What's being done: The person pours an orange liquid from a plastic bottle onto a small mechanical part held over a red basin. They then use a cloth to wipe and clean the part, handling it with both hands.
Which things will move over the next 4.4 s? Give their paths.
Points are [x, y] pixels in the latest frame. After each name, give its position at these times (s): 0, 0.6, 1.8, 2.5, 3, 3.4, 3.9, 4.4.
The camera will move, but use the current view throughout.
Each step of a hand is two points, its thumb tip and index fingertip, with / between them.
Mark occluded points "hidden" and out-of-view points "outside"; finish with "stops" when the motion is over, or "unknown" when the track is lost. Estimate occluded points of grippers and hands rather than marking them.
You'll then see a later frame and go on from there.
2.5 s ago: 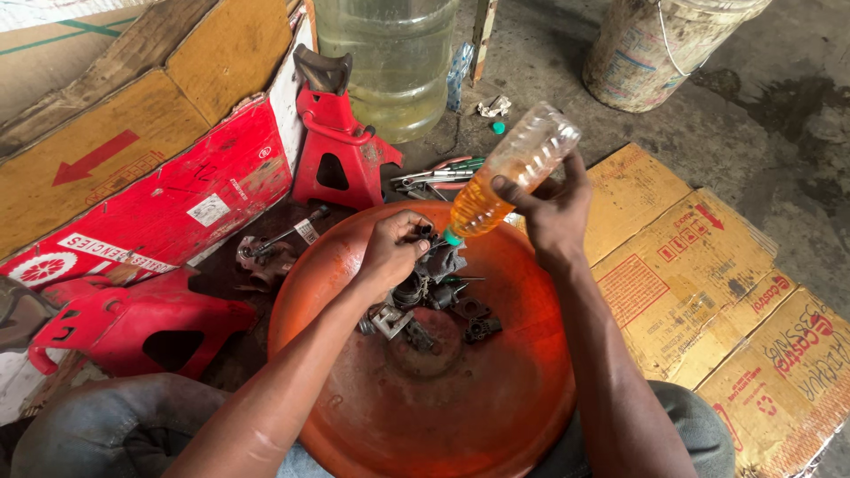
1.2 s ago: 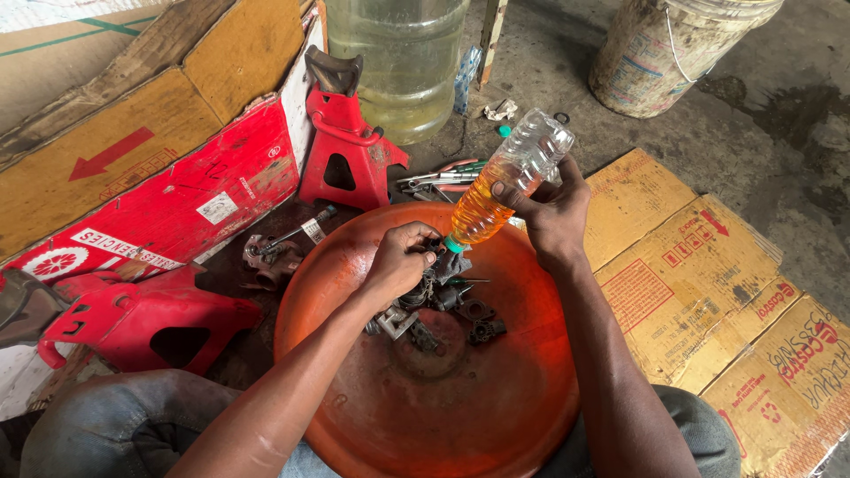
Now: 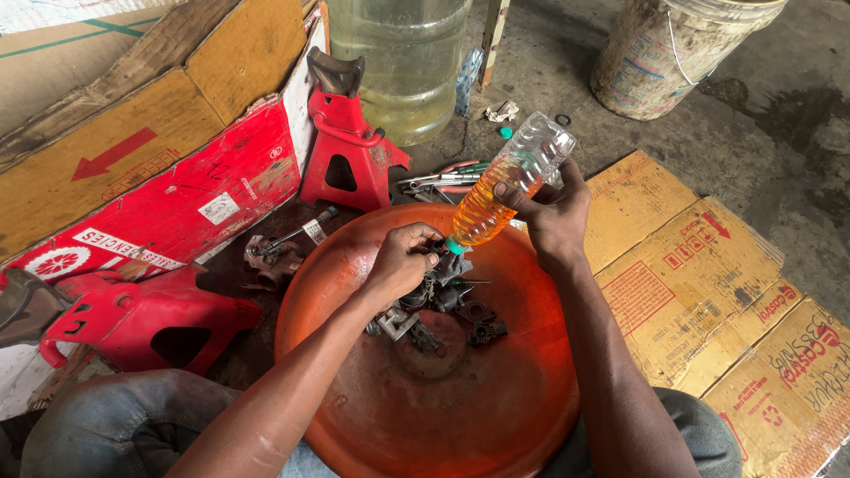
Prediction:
plastic bottle of orange liquid: [511, 182] [540, 190] [551, 195] stops
small black fuel injector: [433, 248] [429, 251] [424, 261] [406, 247] [410, 257] [402, 253] [404, 253] [406, 248]
left hand: [434, 259]/[443, 244] [427, 252]/[433, 241] [419, 252]/[428, 239] [401, 251]/[410, 237] [405, 252]/[414, 243] [397, 249]/[404, 238] stops
right hand: [501, 186]/[531, 150] [561, 179]/[552, 195] [576, 178]/[553, 194] [574, 178]/[552, 192] [577, 176]/[558, 190] [577, 175]/[554, 190] [575, 177]/[557, 190] [572, 174]/[547, 189]

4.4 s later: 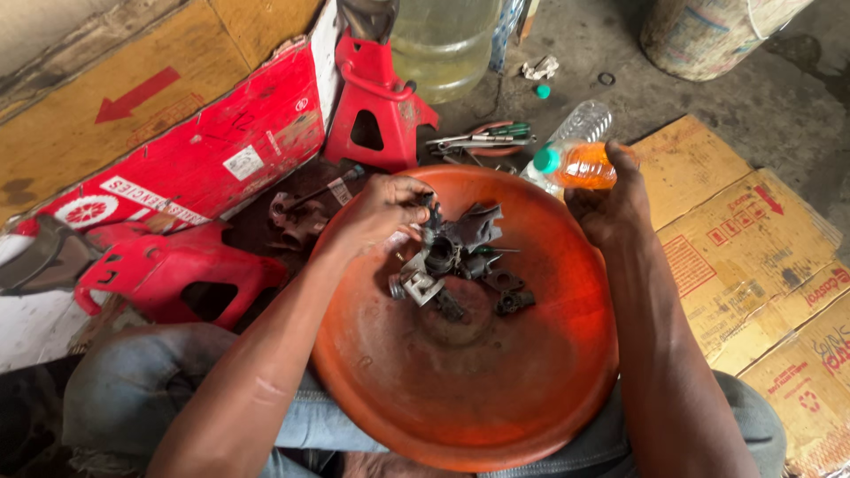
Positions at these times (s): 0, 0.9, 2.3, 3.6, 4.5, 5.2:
plastic bottle of orange liquid: [582, 166] [579, 165] [565, 146] [552, 148] [547, 154] [560, 138]
small black fuel injector: [432, 215] [473, 204] [444, 230] [437, 227] [436, 223] [449, 228]
left hand: [423, 215]/[432, 201] [464, 207]/[485, 195] [447, 211]/[455, 213] [434, 192]/[450, 215] [427, 185]/[444, 211] [448, 191]/[452, 223]
right hand: [614, 142]/[584, 159] [618, 144]/[596, 159] [556, 166]/[569, 144] [534, 168]/[557, 130] [525, 182]/[550, 136] [542, 160]/[571, 122]

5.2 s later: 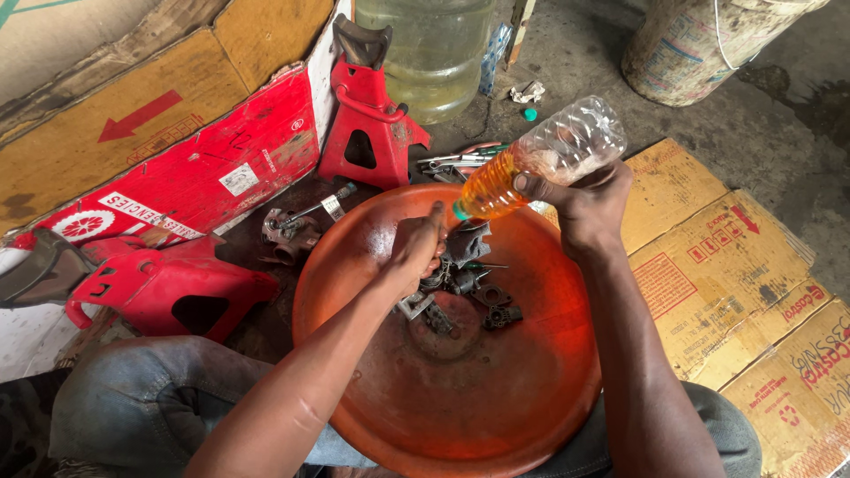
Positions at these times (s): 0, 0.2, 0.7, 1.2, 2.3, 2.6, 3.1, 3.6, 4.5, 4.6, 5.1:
plastic bottle of orange liquid: [539, 159] [543, 162] [549, 166] [579, 169] [597, 161] [594, 163] [590, 163] [592, 162] [687, 155] [701, 160] [686, 163]
small black fuel injector: [438, 244] [442, 245] [444, 217] [443, 203] [437, 235] [436, 226] [434, 209] [432, 190] [543, 187] [576, 186] [601, 225]
left hand: [437, 208]/[442, 240] [445, 207]/[451, 233] [461, 213]/[461, 217] [456, 216]/[451, 193] [429, 243]/[448, 215] [410, 246]/[451, 210] [436, 215]/[450, 185] [435, 210]/[429, 182] [551, 201]/[544, 183] [576, 203]/[564, 193] [604, 212]/[592, 200]
right hand: [523, 180]/[549, 144] [530, 181]/[558, 141] [547, 171]/[560, 159] [607, 154]/[585, 168] [640, 155]/[622, 159] [636, 153]/[616, 159] [631, 155]/[606, 163] [630, 154]/[609, 163] [725, 152]/[685, 148] [738, 157]/[699, 153] [717, 166]/[680, 168]

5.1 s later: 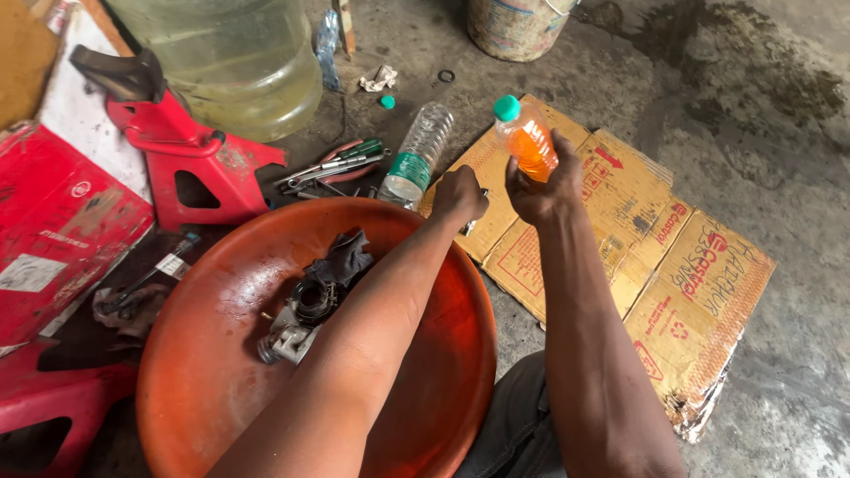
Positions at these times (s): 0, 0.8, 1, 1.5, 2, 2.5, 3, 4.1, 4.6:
plastic bottle of orange liquid: [527, 138] [418, 155] [344, 187] [300, 201] [289, 208] [266, 208] stops
small black fuel injector: [473, 214] hidden hidden hidden [416, 248] stops
red plastic basin: [316, 356] [316, 356] [316, 356] [299, 404] [297, 419] stops
dark grey cloth: [345, 256] [345, 256] [345, 256] [345, 256] [345, 256] [345, 256] [300, 327] [252, 316] [240, 324]
black rubber intake boot: [313, 297] [313, 297] [313, 297] [313, 297] [319, 309] [325, 321] [283, 306] [257, 315] [242, 319]
left hand: [479, 197]/[467, 186] [283, 288]/[282, 267] [300, 319]/[278, 271] [295, 275]/[283, 237] [313, 305]/[311, 284] [311, 346]/[308, 322] [258, 310]/[285, 289] [242, 288]/[256, 290] [243, 284]/[263, 289]
right hand: [560, 133]/[529, 141] [460, 126]/[421, 160] [386, 148]/[365, 166] [359, 158]/[329, 183] [326, 174]/[313, 199] [342, 206]/[343, 218] [328, 318]/[316, 319] [266, 307]/[264, 301] [249, 328]/[240, 319]

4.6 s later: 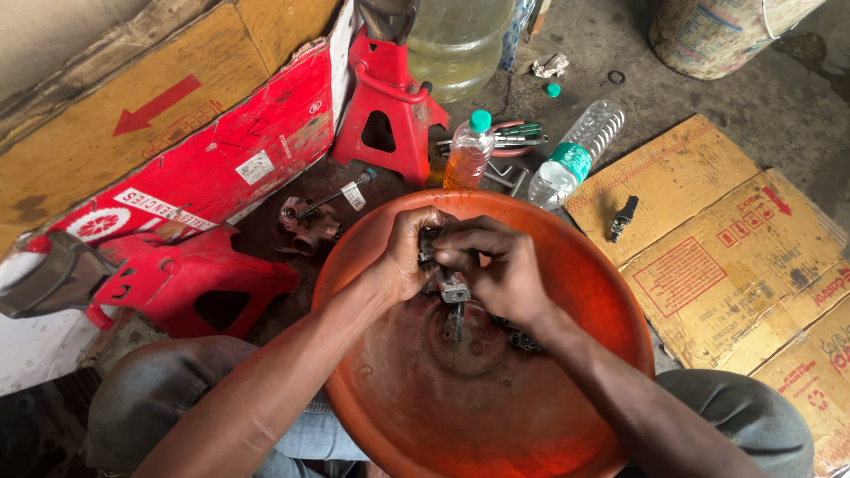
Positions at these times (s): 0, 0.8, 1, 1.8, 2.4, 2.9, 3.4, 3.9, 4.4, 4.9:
dark grey cloth: [484, 245] [477, 250] hidden hidden [494, 248] [497, 287] [477, 241] [463, 230] [441, 256] [475, 236]
black rubber intake boot: [430, 247] [449, 249] [449, 251] [430, 261] [453, 256] [422, 239] [419, 241] [433, 246] [428, 236] [439, 240]
metal hose clamp: hidden hidden hidden hidden [458, 245] [480, 331] [469, 318] stops
left hand: [438, 216]/[450, 225] [448, 201]/[462, 232] [454, 206]/[463, 237] [422, 202]/[433, 230] [458, 225]/[466, 249] [425, 207]/[437, 215] [436, 213]/[437, 221] [438, 203]/[444, 213] [438, 192]/[435, 209] [440, 206]/[447, 220]
right hand: [453, 253]/[447, 243] [451, 261]/[456, 227] [461, 250]/[457, 233] [459, 293]/[452, 276] [466, 259]/[472, 242] [499, 320]/[495, 298] [473, 246]/[468, 231] [448, 227]/[453, 218] [452, 260]/[437, 243] [492, 249]/[464, 231]

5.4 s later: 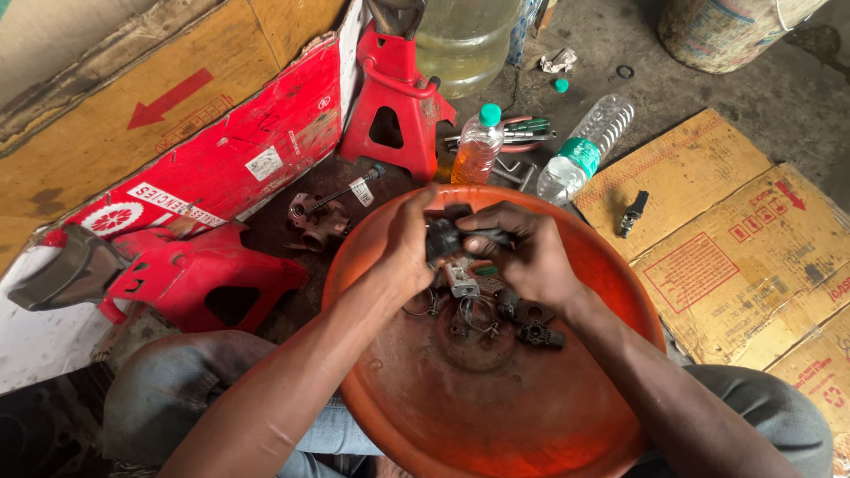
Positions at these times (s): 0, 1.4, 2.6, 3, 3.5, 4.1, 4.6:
dark grey cloth: [491, 238] [504, 246] [503, 247] [488, 246] [475, 249] [485, 259] hidden
black rubber intake boot: [445, 239] [449, 237] [445, 239] [447, 241] [455, 255] [446, 234] [441, 231]
left hand: [432, 187]/[459, 209] [442, 187]/[455, 205] [452, 191]/[455, 215] [438, 185]/[453, 221] [450, 207]/[464, 220] [441, 185]/[451, 205] [435, 175]/[447, 209]
right hand: [467, 244]/[461, 219] [502, 257]/[475, 242] [499, 255]/[464, 240] [497, 246]/[468, 233] [468, 256]/[450, 235] [469, 255]/[458, 237] [466, 270]/[450, 254]

